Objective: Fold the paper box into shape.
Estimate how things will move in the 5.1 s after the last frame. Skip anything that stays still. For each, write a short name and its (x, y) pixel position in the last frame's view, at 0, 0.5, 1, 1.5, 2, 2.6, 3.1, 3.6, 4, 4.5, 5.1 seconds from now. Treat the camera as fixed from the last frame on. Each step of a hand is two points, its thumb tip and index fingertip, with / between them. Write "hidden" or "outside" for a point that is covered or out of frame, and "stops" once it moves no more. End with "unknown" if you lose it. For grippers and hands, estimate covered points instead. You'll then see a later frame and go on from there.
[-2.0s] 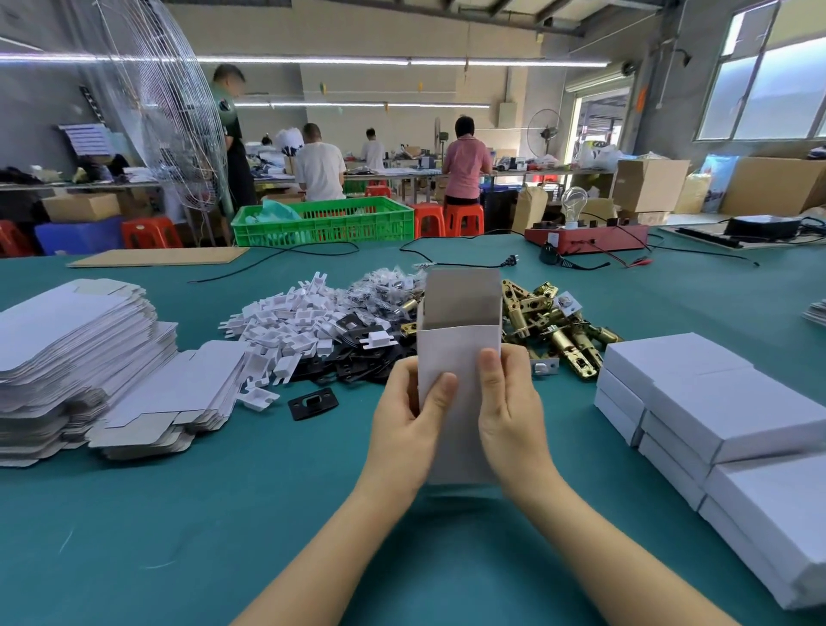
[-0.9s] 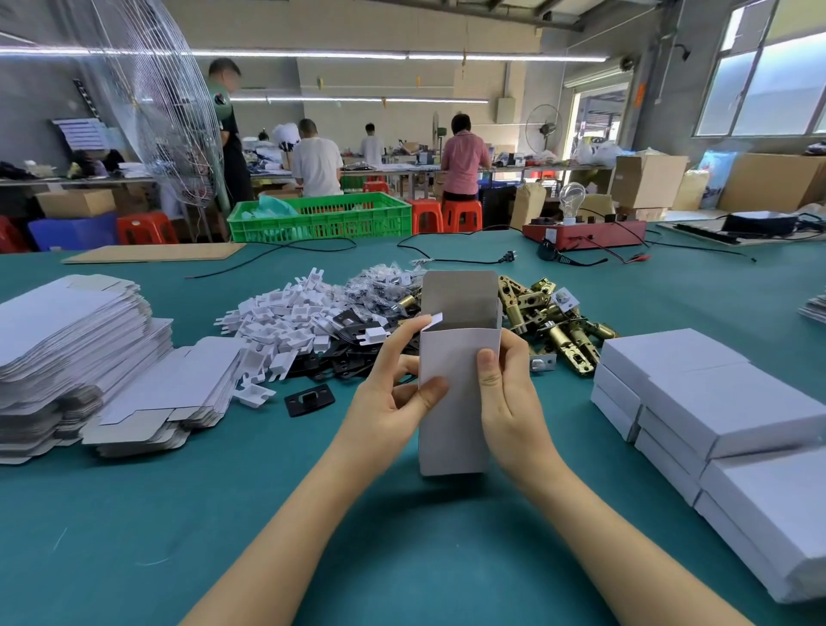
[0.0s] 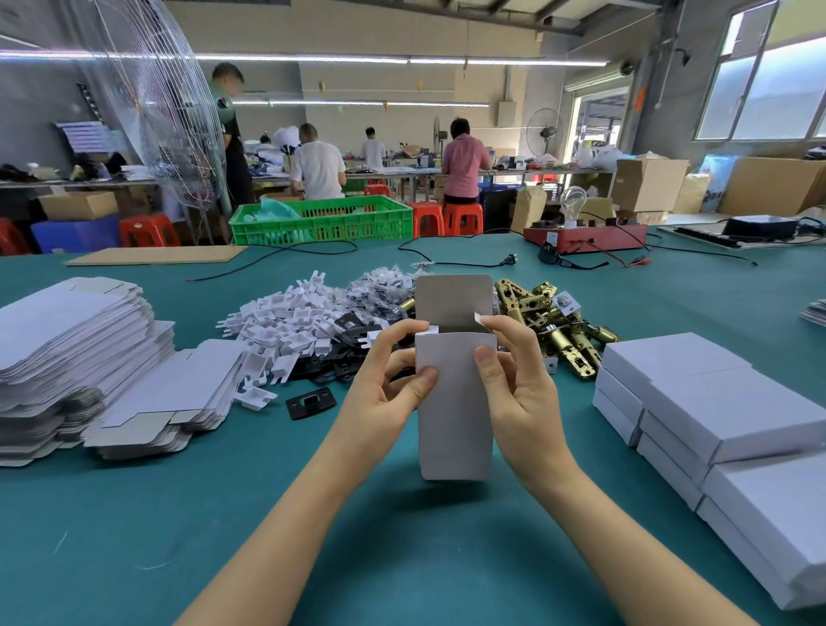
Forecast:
white paper box: (456, 395) (458, 396) (457, 400) (460, 406) (462, 408) (457, 413) (454, 416) (455, 426) (462, 430) (441, 359) (440, 372)
left hand: (438, 371)/(438, 332) (438, 369)/(442, 334) (436, 369)/(437, 328) (442, 366)/(446, 328) (444, 369)/(448, 328) (437, 325)/(451, 322) (437, 335)/(447, 344) (431, 332)/(451, 332) (446, 339)/(464, 347) (453, 378)/(467, 348) (426, 410)/(405, 349)
right hand: (478, 348)/(475, 323) (478, 347)/(480, 337) (478, 347)/(496, 322) (478, 329)/(474, 338) (486, 322)/(486, 315) (481, 331)/(472, 328) (480, 336)/(465, 336) (475, 339)/(455, 330) (483, 339)/(471, 340) (512, 307)/(462, 342) (454, 395)/(456, 367)

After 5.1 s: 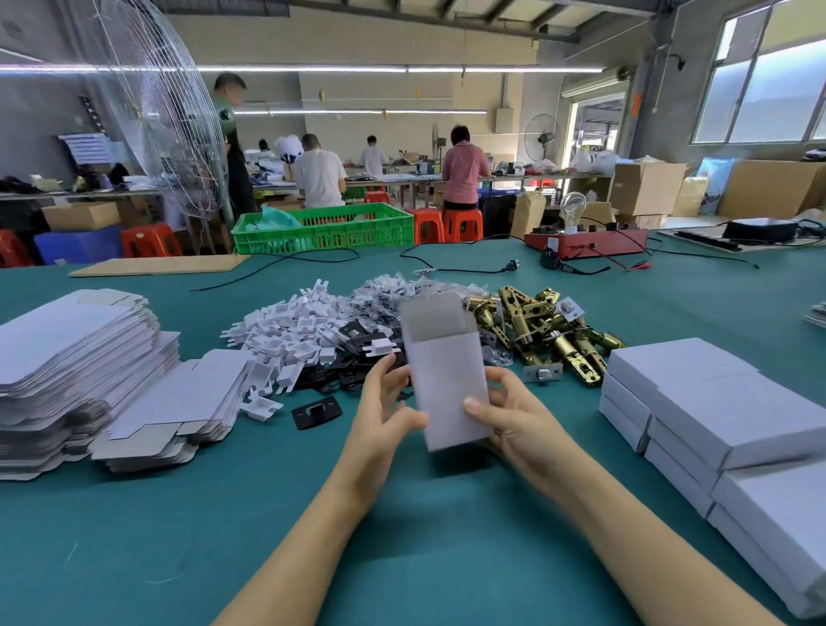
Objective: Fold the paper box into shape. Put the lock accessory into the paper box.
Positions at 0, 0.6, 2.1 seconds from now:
white paper box: (447, 379) (377, 393) (416, 400)
brass door latch: hidden (466, 400) (431, 346)
left hand: (433, 419)/(411, 357) (392, 383)/(378, 369) (433, 399)/(421, 377)
right hand: (461, 402)/(462, 374) (481, 404)/(502, 381) (425, 295)/(473, 326)

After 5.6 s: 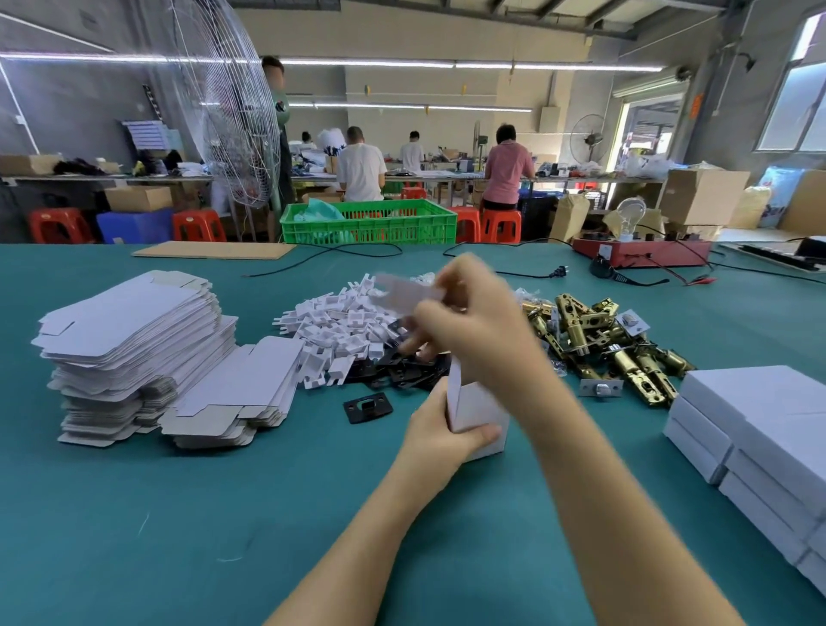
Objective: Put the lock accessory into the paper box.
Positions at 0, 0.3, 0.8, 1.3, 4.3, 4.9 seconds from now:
small white plastic piece: (405, 296) (615, 285) (571, 324) (542, 337) hidden hidden
right hand: (421, 315)/(432, 308) (627, 301)/(631, 291) (586, 317)/(580, 314) (555, 335)/(554, 332) (370, 420)/(363, 421) (369, 408)/(357, 411)

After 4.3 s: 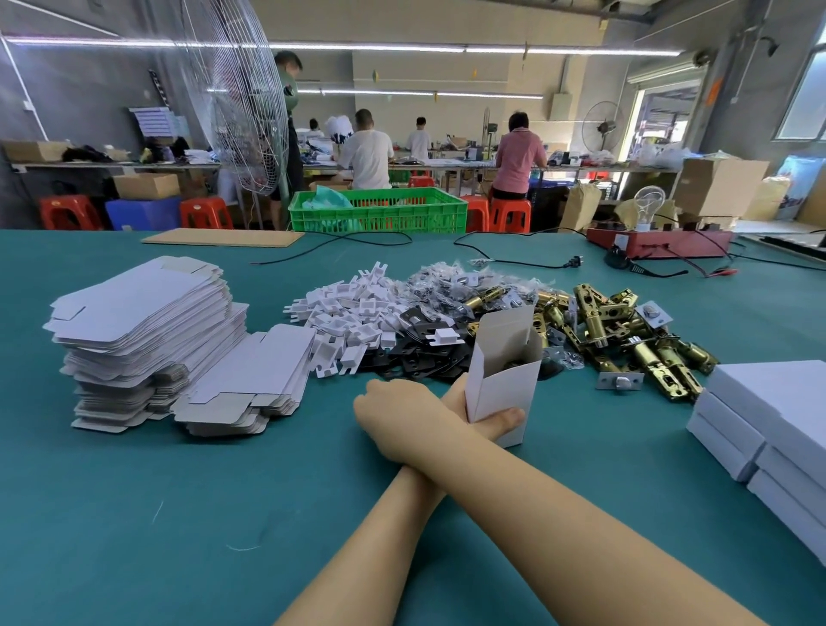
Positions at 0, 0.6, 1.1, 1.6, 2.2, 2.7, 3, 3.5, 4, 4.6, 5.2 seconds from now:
white paper box: hidden hidden (501, 394) (506, 399) (503, 398) (503, 393) (465, 373) (465, 373) (464, 370) (473, 379) (492, 393)
black strike plate: hidden hidden (450, 273) (515, 347) hidden hidden hidden hidden hidden hidden hidden
small clear bag of screws: hidden hidden hidden hidden hidden hidden hidden hidden hidden (533, 298) (489, 349)
right hand: (385, 410)/(378, 411) (384, 398)/(372, 401) (457, 277)/(448, 271) (520, 333)/(498, 328) (506, 349)/(490, 345) (579, 302)/(573, 313) (587, 309)/(576, 317) (532, 277)/(530, 272) (511, 293)/(516, 298) (547, 283)/(546, 258) (491, 321)/(470, 312)

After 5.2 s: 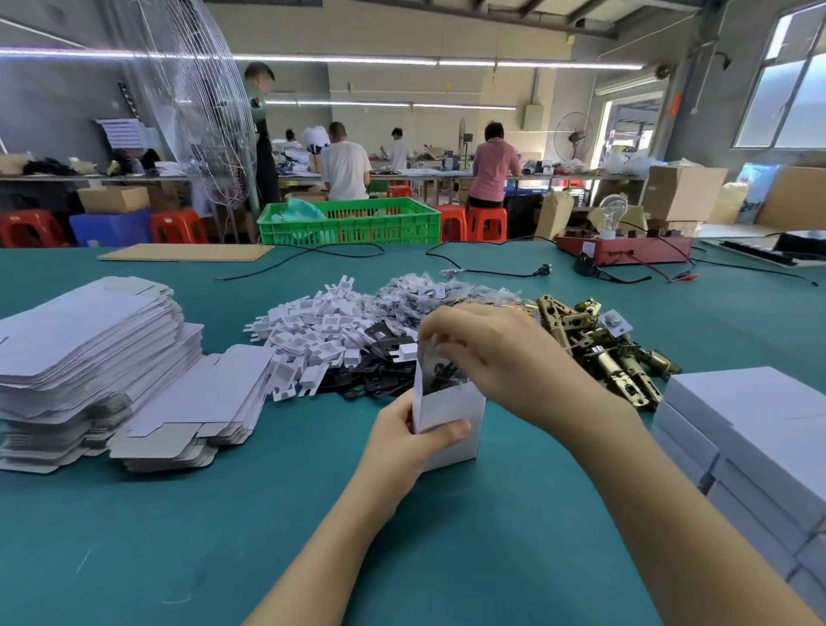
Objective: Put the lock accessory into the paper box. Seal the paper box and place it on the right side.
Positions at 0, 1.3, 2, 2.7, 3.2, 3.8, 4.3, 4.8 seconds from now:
left hand: (468, 425)/(461, 394) (456, 387)/(458, 372) (432, 373)/(443, 367) (421, 373)/(442, 348) (423, 373)/(444, 372) stops
right hand: (441, 340)/(420, 331) (465, 313)/(462, 316) (492, 371)/(445, 390) (473, 370)/(460, 352) (486, 373)/(458, 375) (479, 382)/(461, 364) (473, 377)/(460, 366) (474, 374)/(461, 368)

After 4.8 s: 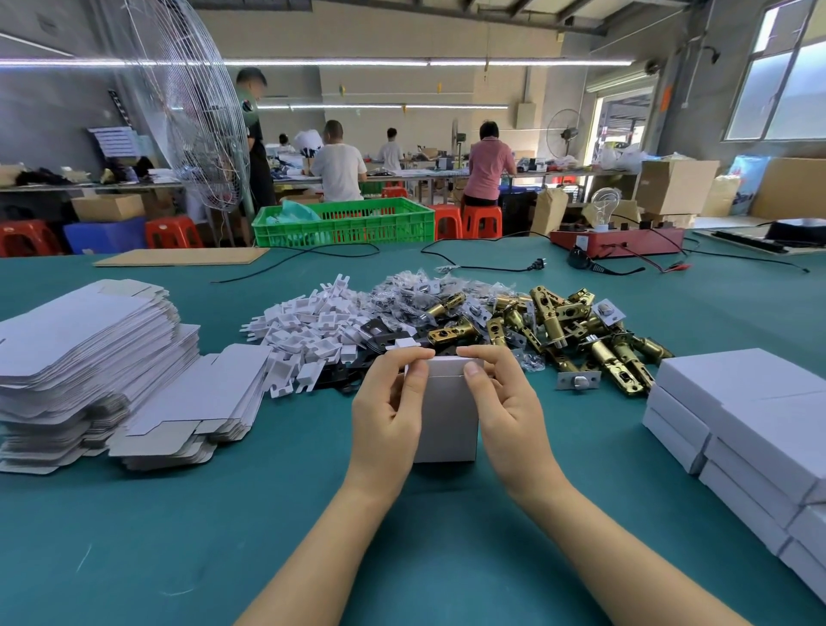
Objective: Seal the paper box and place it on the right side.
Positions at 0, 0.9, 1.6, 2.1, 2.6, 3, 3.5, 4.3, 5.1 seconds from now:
white paper box: (447, 412) (450, 413) (448, 409) (440, 418) (447, 414) (528, 312) outside outside outside
left hand: (422, 364)/(436, 355) (434, 373)/(451, 358) (437, 383)/(438, 356) (427, 388)/(417, 379) (418, 387)/(430, 388) (423, 378)/(430, 388) (430, 381)/(441, 397) (432, 382)/(444, 402) (418, 385)/(423, 387)
right hand: (466, 363)/(454, 357) (466, 370)/(455, 353) (449, 399)/(451, 365) (415, 432)/(447, 359) (426, 447)/(442, 371) (502, 338)/(538, 262) outside (775, 487)/outside (474, 419)/(498, 444)

